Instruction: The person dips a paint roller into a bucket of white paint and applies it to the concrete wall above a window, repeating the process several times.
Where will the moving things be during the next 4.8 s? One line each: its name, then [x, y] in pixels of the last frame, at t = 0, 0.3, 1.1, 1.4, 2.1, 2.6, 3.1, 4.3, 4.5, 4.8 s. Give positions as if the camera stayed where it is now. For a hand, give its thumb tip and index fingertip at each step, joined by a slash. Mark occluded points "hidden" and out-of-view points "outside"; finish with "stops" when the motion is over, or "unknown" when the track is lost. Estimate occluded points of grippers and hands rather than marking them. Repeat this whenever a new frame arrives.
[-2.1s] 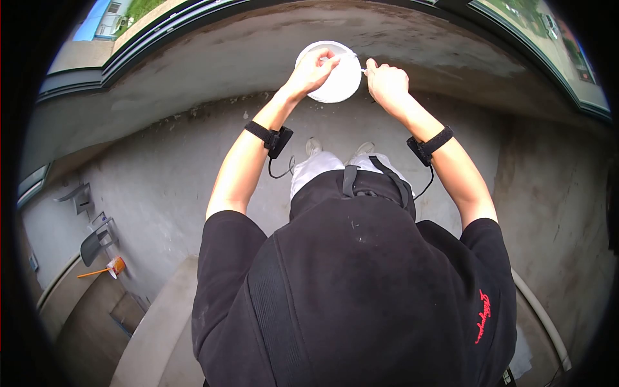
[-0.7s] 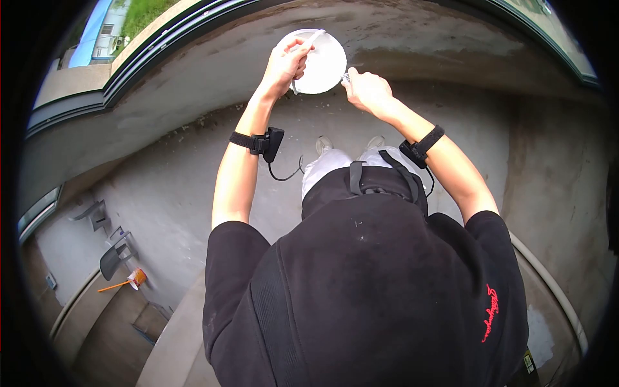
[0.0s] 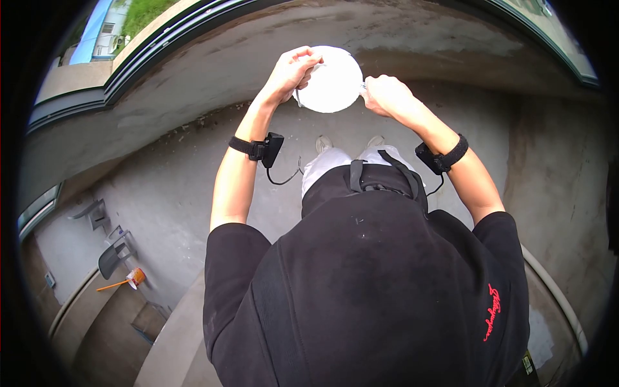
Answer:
white paint bucket: [331, 80] [333, 80] [341, 86] [341, 98] [350, 105] [355, 96] [331, 88] [330, 110] [334, 106] [327, 104]
small paint roller: [364, 87] [364, 93] [371, 99] [377, 108] [392, 132] [417, 127] [419, 78] [463, 56] [470, 58] [464, 54]
left hand: [320, 57]/[321, 63] [335, 56]/[331, 61] [349, 59]/[343, 62] [350, 72]/[344, 72] [363, 80]/[356, 83] [351, 67]/[345, 72] [316, 70]/[313, 77] [310, 104]/[312, 110] stops
right hand: [373, 96]/[375, 96] [373, 104]/[374, 101] [381, 110]/[382, 106] [387, 111]/[388, 106] [409, 165]/[418, 159] [429, 166]/[436, 161] [416, 99]/[407, 106] [458, 70]/[449, 74] [467, 71]/[456, 74] [459, 65]/[447, 70]

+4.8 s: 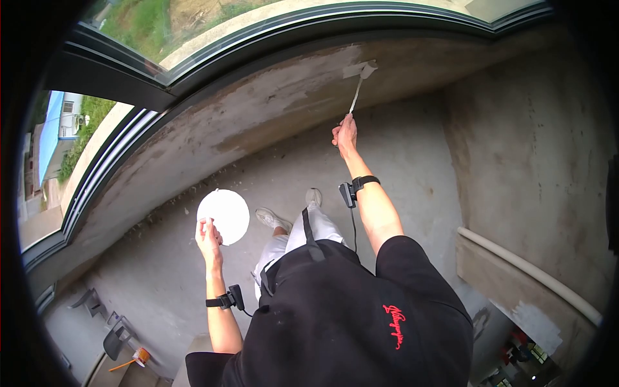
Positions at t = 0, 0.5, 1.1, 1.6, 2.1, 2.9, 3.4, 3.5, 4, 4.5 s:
white paint bucket: [224, 216] [223, 222] [222, 225] [221, 228] [223, 225] [226, 220] [229, 217] [229, 219] [232, 217] [237, 215]
small paint roller: [355, 98] [317, 117] [268, 138] [280, 134] [337, 105] [306, 124] [362, 105] [370, 96] [338, 105] [286, 135]
right hand: [351, 113]/[341, 123] [315, 134]/[310, 147] [272, 158]/[275, 167] [285, 153]/[289, 164] [332, 123]/[324, 134] [303, 142]/[300, 153] [356, 123]/[345, 134] [366, 113]/[356, 125] [329, 122]/[323, 131] [285, 154]/[282, 163]

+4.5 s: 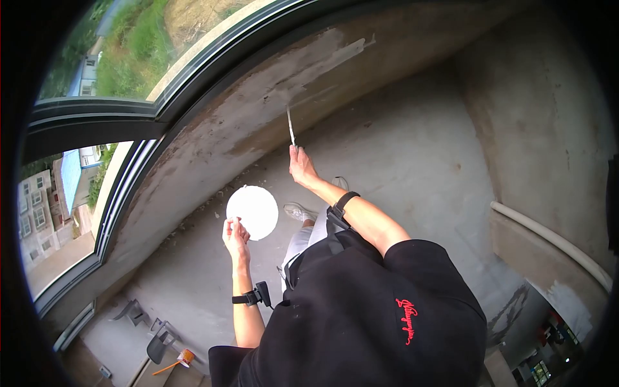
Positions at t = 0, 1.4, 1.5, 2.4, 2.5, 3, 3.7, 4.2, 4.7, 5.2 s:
small paint roller: [291, 129] [300, 119] [305, 117] [313, 111] [298, 122] [334, 99] [353, 84] [317, 113] [361, 82] [332, 104]
right hand: [292, 147]/[293, 156] [299, 137]/[302, 144] [304, 135]/[306, 142] [309, 130]/[313, 136] [298, 141]/[301, 148] [327, 114]/[325, 125] [350, 98]/[342, 113] [319, 130]/[321, 140] [359, 96]/[353, 112] [331, 120]/[328, 134]

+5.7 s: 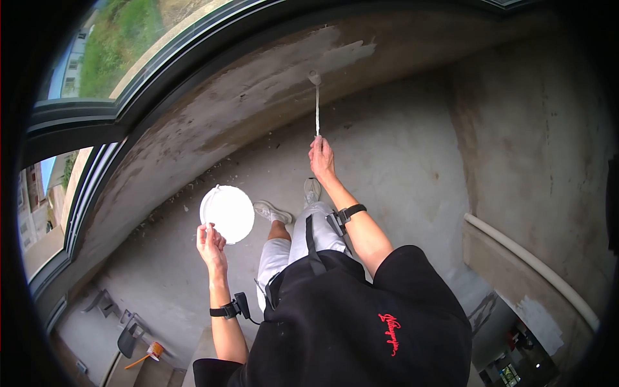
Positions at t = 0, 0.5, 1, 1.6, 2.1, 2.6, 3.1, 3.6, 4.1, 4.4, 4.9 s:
white paint bucket: [226, 216] [224, 217] [221, 219] [217, 225] [214, 227] [210, 231] stops
small paint roller: [317, 113] [358, 77] [310, 109] [309, 101] [252, 138] [306, 101] [239, 140] [237, 141] [276, 110] [275, 105] [270, 118]
right hand: [316, 137]/[312, 147] [346, 102]/[342, 112] [307, 130]/[308, 140] [303, 118]/[295, 133] [251, 157]/[253, 172] [301, 115]/[295, 132] [239, 162]/[243, 175] [245, 167]/[258, 166] [275, 133]/[285, 136] stops

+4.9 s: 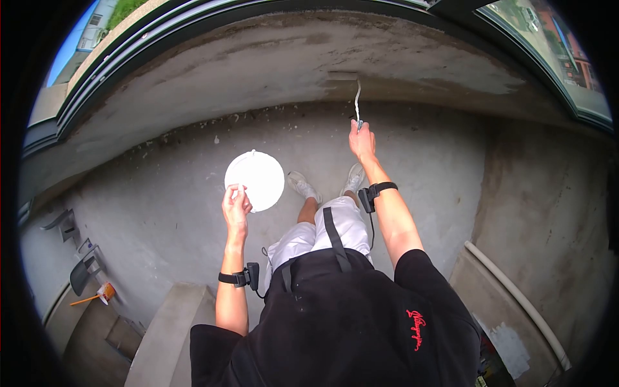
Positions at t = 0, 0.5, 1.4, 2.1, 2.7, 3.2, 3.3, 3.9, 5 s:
white paint bucket: [255, 181] [251, 179] [235, 196] [225, 235] [252, 222] [276, 214] [276, 211] [278, 202] [268, 198]
small paint roller: [357, 103] [377, 95] [367, 102] [346, 99] [312, 194] [312, 182] stops
left hand: [239, 186]/[245, 190] [238, 185]/[243, 187] [232, 191]/[234, 191] [212, 225]/[216, 221] [234, 212]/[238, 204] [268, 194]/[271, 198] [270, 190]/[272, 195] [280, 177]/[274, 176] [260, 171]/[262, 177]
right hand: [354, 121]/[361, 128] [371, 120]/[374, 130] [366, 115]/[370, 129] [351, 106]/[356, 117] [354, 201]/[359, 187] [320, 186]/[317, 174] [319, 184]/[319, 174] [312, 177]/[321, 170] [306, 177]/[327, 173]

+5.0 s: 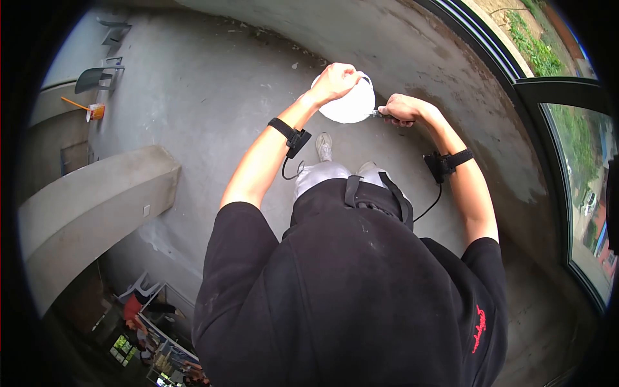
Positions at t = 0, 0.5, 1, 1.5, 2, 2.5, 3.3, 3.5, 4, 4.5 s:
white paint bucket: [346, 98] [352, 84] [347, 101] [360, 89] [360, 81] [363, 91] [359, 96] [370, 93] [369, 96] [373, 99]
small paint roller: [377, 114] [377, 104] [377, 104] [389, 101] [378, 103] [384, 104] [384, 114] [395, 115] [404, 131] [408, 154]
left hand: [361, 76]/[354, 82] [359, 68]/[355, 74] [362, 75]/[355, 81] [369, 78]/[362, 86] [367, 76]/[361, 85] [364, 73]/[359, 79] [374, 87]/[367, 88] [370, 80]/[364, 86] [365, 73]/[363, 80] [372, 74]/[371, 81]
right hand: [381, 110]/[394, 121] [378, 105]/[388, 104] [378, 98]/[391, 113] [389, 107]/[400, 105] [378, 103]/[386, 112] [385, 108]/[391, 112] [392, 121]/[396, 126] [399, 123]/[409, 129] [411, 160]/[421, 165] [409, 186]/[413, 188]

